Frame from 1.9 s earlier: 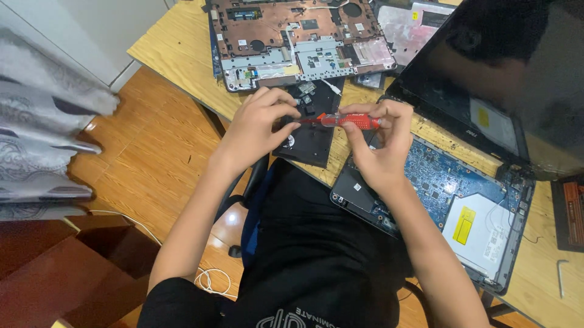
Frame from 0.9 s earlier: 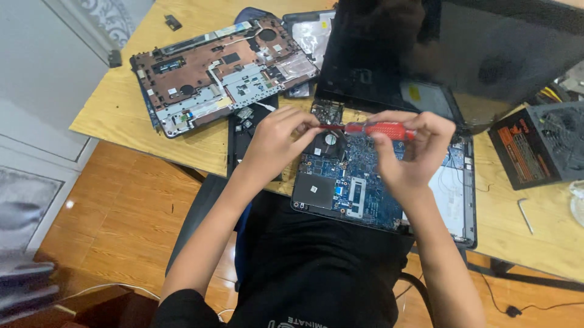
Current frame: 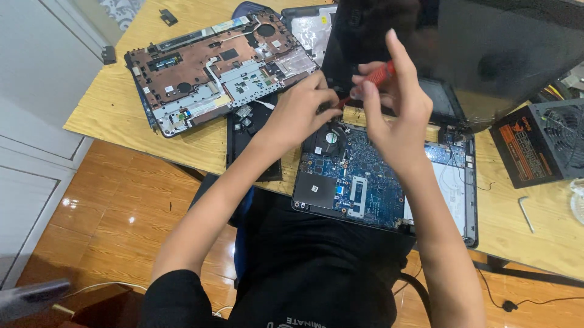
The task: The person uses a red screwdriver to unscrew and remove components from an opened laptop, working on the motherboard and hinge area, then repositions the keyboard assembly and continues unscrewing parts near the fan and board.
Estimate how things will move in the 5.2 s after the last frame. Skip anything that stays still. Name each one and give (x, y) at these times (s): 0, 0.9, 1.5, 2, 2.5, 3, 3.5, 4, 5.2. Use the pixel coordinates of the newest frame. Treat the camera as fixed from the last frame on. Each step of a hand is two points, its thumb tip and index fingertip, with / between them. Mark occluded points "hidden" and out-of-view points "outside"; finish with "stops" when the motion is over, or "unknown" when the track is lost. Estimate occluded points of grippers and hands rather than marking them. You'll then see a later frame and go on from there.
red screwdriver: (367, 84) (361, 71) (355, 76) (362, 84) stops
left hand: (338, 114)/(333, 104) (334, 111)/(330, 99) (317, 112)/(321, 106) (318, 112)/(320, 107) (319, 112)/(321, 108) (320, 112)/(324, 108) (319, 111)/(323, 108) (321, 110)/(323, 107) (318, 116)/(324, 111)
right hand: (366, 81)/(391, 35) (359, 70)/(380, 46) (353, 74)/(376, 52) (363, 70)/(393, 63) (358, 72)/(387, 63) (352, 76)/(380, 64) stops

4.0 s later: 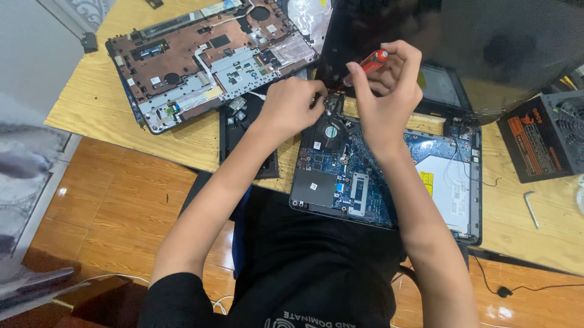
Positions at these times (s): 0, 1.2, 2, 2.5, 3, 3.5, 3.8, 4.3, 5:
red screwdriver: (360, 71) (362, 72) (346, 67) (350, 65) (347, 69) (349, 70) (352, 71) (341, 70) (344, 74)
right hand: (353, 64)/(383, 50) (353, 66)/(385, 47) (348, 62)/(355, 30) (356, 59)/(362, 28) (347, 61)/(357, 39) (356, 59)/(362, 34) (357, 60)/(368, 39) (336, 70)/(345, 41) (341, 66)/(353, 50)

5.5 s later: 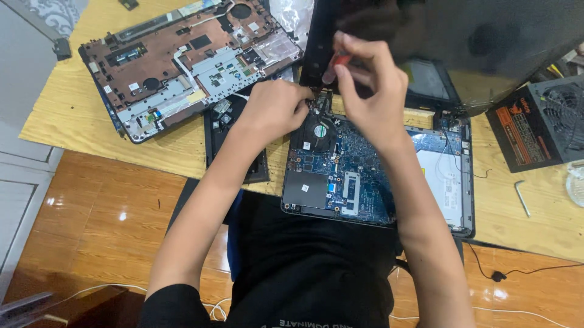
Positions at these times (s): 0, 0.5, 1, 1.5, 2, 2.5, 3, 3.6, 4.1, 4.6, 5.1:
red screwdriver: (333, 69) (331, 64) (333, 60) (338, 63) (351, 64) (403, 59) (414, 91) (387, 94) (395, 103) (375, 62) (346, 53)
left hand: (304, 104)/(311, 98) (306, 104)/(312, 98) (309, 106)/(314, 98) (307, 106)/(313, 99) (322, 96)/(317, 81) (351, 106)/(351, 108) (349, 90)/(360, 79) (355, 89)/(361, 81) (363, 115)/(364, 106) (330, 90)/(332, 81) (298, 109)/(307, 94)
right hand: (339, 63)/(346, 43) (324, 64)/(340, 34) (333, 58)/(341, 38) (335, 60)/(349, 39) (363, 56)/(385, 33) (428, 38)/(468, 11) (440, 88)/(472, 88) (425, 98)/(443, 99) (403, 102)/(455, 76) (361, 76)/(431, 26) (335, 70)/(373, 9)

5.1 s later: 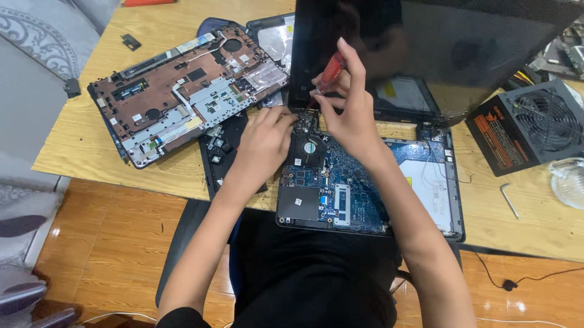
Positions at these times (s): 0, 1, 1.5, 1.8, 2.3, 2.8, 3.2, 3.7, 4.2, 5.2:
red screwdriver: (325, 80) (316, 84) (313, 84) stops
left hand: (288, 131)/(294, 117) (293, 133)/(299, 115) (307, 111)/(304, 106) (307, 110)/(302, 109) (305, 111)/(303, 106) stops
right hand: (318, 95)/(344, 43) (313, 98)/(332, 48) (316, 82)/(316, 48) (319, 80)/(317, 51) (312, 83)/(315, 61) (304, 80)/(317, 64) (312, 78)/(318, 54) (307, 79)/(311, 61) (304, 80)/(311, 63) (312, 82)/(314, 62)

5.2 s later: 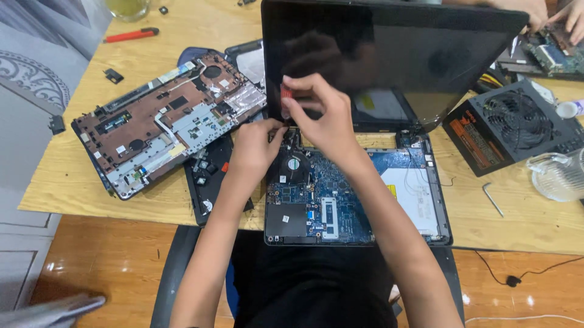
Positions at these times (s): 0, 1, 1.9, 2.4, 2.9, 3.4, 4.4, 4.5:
red screwdriver: (286, 102) (286, 103) (287, 102) (285, 101) (288, 100) (362, 138) (345, 163) (349, 165)
left hand: (283, 128)/(283, 125) (284, 128)/(283, 124) (284, 126)/(283, 122) (280, 125)/(285, 118) (287, 129)/(284, 120) (278, 123)/(285, 123) (323, 156)/(331, 148) (328, 162)/(335, 155)
right hand: (287, 100)/(287, 82) (282, 101)/(288, 86) (279, 99)/(293, 92) (275, 96)/(289, 90) (279, 96)/(290, 84) (391, 135)/(406, 119) (378, 170)/(384, 165) (383, 171)/(392, 166)

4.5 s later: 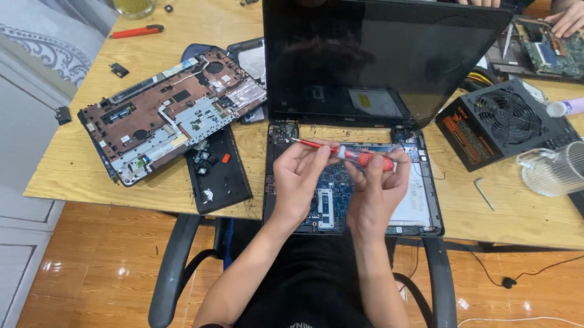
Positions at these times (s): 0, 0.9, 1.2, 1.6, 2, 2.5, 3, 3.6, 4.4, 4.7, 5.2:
red screwdriver: (345, 153) (255, 174) (230, 158) (234, 155) (234, 157) (231, 151) (223, 163) (225, 162) (234, 154) stops
left hand: (324, 150)/(331, 144) (231, 182)/(229, 171) (187, 187)/(181, 173) (180, 196)/(180, 187) (184, 190)/(182, 167) (178, 187)/(176, 170) (184, 190)/(182, 168) (187, 190)/(186, 161) (199, 179)/(187, 171) (197, 168)/(188, 161) (197, 177)/(192, 166)
right hand: (377, 159)/(385, 155) (257, 179)/(260, 165) (237, 162)/(232, 153) (240, 159)/(232, 149) (241, 164)/(233, 153) (237, 156)/(230, 149) (231, 169)/(224, 159) (232, 167)/(224, 157) (242, 160)/(237, 149) stops

